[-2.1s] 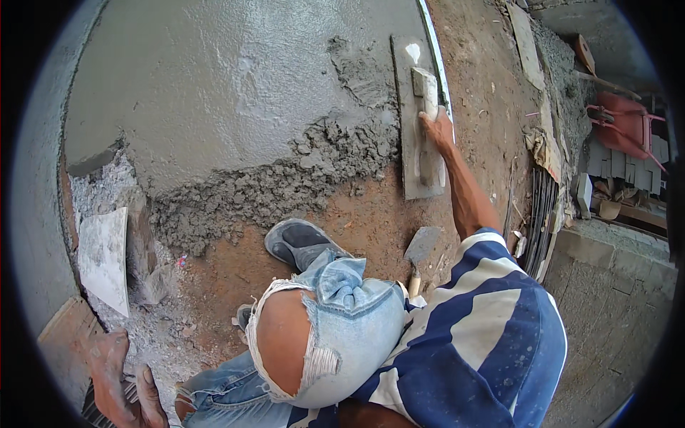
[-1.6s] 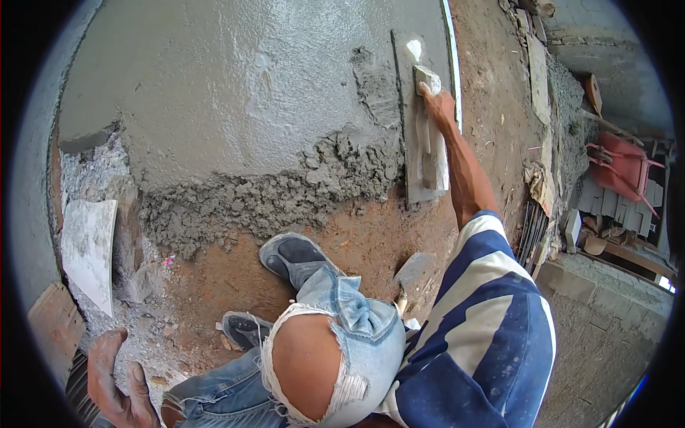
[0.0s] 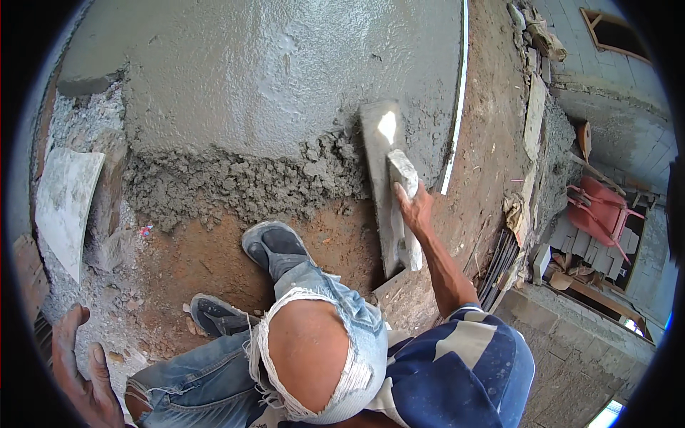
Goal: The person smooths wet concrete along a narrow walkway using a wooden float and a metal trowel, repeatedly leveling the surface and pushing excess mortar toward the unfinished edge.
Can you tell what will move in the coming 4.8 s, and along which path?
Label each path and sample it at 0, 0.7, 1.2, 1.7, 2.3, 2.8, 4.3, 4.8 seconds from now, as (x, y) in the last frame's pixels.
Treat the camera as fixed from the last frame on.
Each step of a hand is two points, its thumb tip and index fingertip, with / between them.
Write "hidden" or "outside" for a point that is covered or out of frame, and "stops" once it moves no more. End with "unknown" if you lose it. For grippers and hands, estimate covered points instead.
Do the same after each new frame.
long wooden float: (392, 188) (390, 103) (327, 172) (334, 89) (406, 144) (419, 190) (426, 125) (400, 197)
right hand: (401, 178)/(411, 170) (382, 70)/(393, 77) (330, 166)/(348, 147) (335, 54)/(357, 53) (421, 111)/(430, 120) (429, 163)/(435, 167) (434, 94)/(438, 104) (407, 178)/(420, 175)

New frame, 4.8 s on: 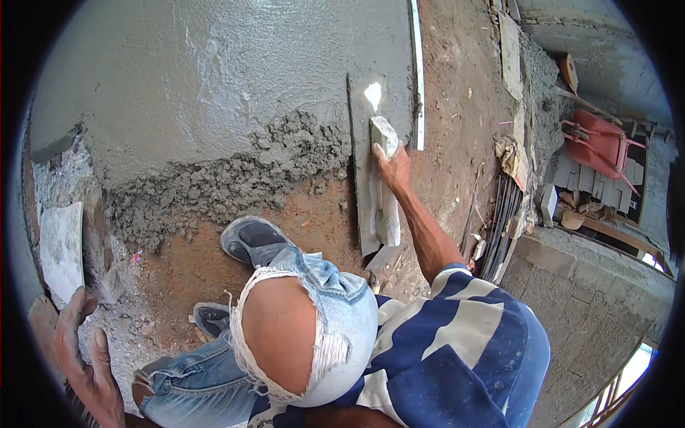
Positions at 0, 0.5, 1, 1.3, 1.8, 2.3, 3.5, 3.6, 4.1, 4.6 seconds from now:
long wooden float: (375, 163) (396, 140) (373, 106) (393, 101) (326, 57) (249, 119) (304, 107) (249, 109) (121, 156) (177, 129)
left hand: (94, 329)/(78, 293) (98, 382)/(82, 355) (95, 359)/(82, 331) (95, 348)/(81, 322) (102, 345)/(82, 314) (107, 372)/(81, 338) (98, 375)/(72, 340) (100, 371)/(74, 335) (113, 417)/(87, 382) outside/(105, 408)
right hand: (376, 142)/(392, 136) (400, 109)/(409, 107) (368, 83)/(381, 81) (396, 69)/(401, 75) (315, 26)/(328, 29) (234, 101)/(251, 83) (300, 82)/(315, 67) (239, 74)/(251, 58) (86, 148)/(98, 121) (149, 96)/(168, 77)

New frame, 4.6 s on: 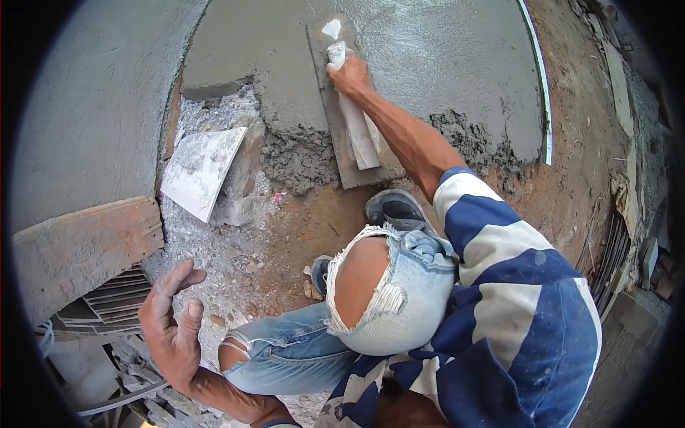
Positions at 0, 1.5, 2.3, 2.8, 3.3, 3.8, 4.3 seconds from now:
long wooden float: (349, 103) (290, 122) (344, 98) (419, 96) (500, 139) (370, 63) (431, 67)
left hand: (200, 301)/(185, 263) (202, 297)/(187, 260) (197, 301)/(183, 265) (192, 284)/(182, 254) (194, 269)/(183, 240) (210, 220)/(203, 200) (202, 215)/(198, 196)
right hand: (328, 70)/(343, 61) (261, 103)/(273, 88) (327, 66)/(338, 57) (409, 64)/(416, 58) (506, 108)/(509, 105) (352, 38)/(359, 32) (421, 33)/(427, 33)

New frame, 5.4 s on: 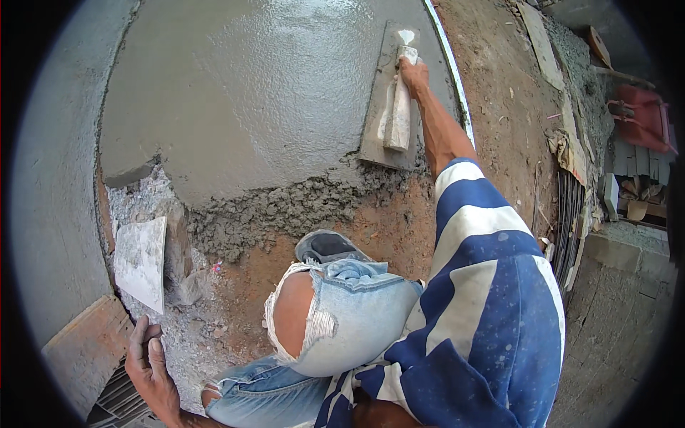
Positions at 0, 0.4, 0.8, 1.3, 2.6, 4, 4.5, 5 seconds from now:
long wooden float: (396, 97) (429, 145) (445, 175) (138, 303) (234, 386) stops
left hand: (152, 337)/(144, 317) (165, 289)/(156, 266) (118, 324)/(107, 302) (149, 309)/(95, 306) (268, 401)/(225, 383) outside outside (531, 400)/(518, 393)
right hand: (399, 59)/(401, 64) (438, 118)/(439, 121) (445, 168)/(460, 153) (73, 282)/(60, 238) (206, 231)/(215, 203) (506, 398)/(505, 393) (617, 342)/(614, 338) unknown

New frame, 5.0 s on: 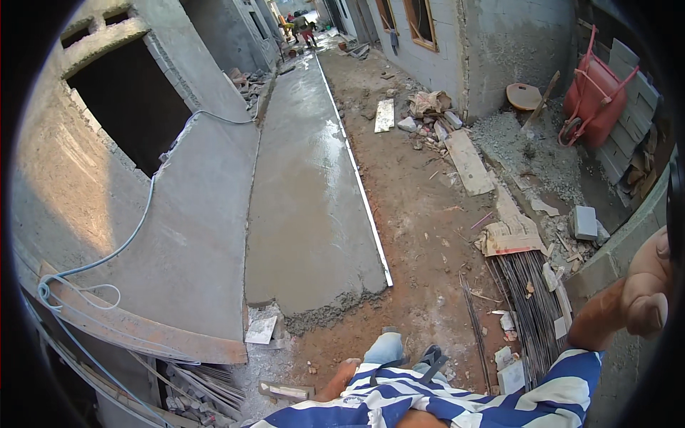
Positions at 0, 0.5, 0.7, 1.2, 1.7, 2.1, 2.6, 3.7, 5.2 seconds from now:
left hand: (358, 362)/(359, 362) (376, 339)/(376, 339) (371, 294)/(372, 297) (404, 320)/(406, 327) (438, 291)/(446, 299) (400, 284)/(392, 287) (415, 294)/(409, 295) (458, 301)/(450, 304) (400, 365)/(395, 365)
right hand: (646, 290)/(664, 235) (545, 93)/(535, 58) (491, 22)/outside (436, 31)/(419, 12) (470, 216)/(469, 214) (466, 190)/(466, 187) (460, 237)/(462, 237) (481, 228)/(482, 229) (433, 294)/(436, 291)

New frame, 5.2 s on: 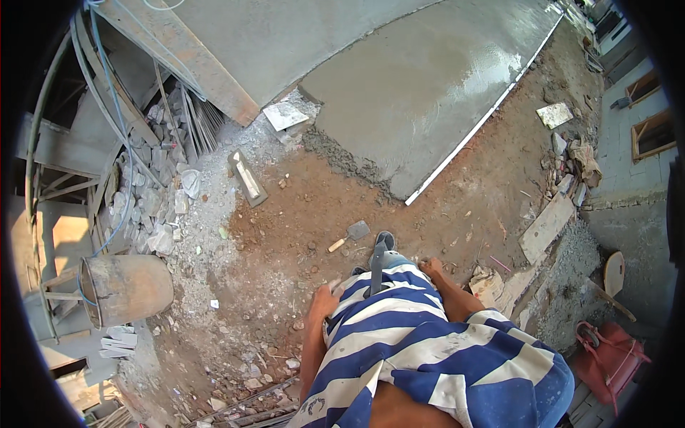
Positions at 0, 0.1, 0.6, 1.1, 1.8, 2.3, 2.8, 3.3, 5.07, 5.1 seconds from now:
metal trowel with wooden handle: (351, 235) (351, 235) (351, 235) (351, 235) (351, 235) (351, 235) (334, 177) (307, 155) (362, 179) (356, 175)
left hand: (336, 285)/(333, 278) (334, 287)/(331, 282) (307, 250)/(304, 250) (254, 237)/(258, 238) (280, 196)/(278, 185) (302, 177)/(301, 168) (291, 174)/(290, 167) (272, 175)/(269, 170) (281, 173)/(279, 167) (281, 172)/(279, 167)
right hand: (417, 263)/(421, 263) (411, 251)/(415, 250) (441, 235)/(443, 236) (334, 295)/(338, 300) (332, 263)/(332, 266) (343, 246)/(346, 249) (332, 192)/(339, 193) (307, 165)/(310, 168) (354, 186)/(356, 191) (352, 183)/(353, 188)

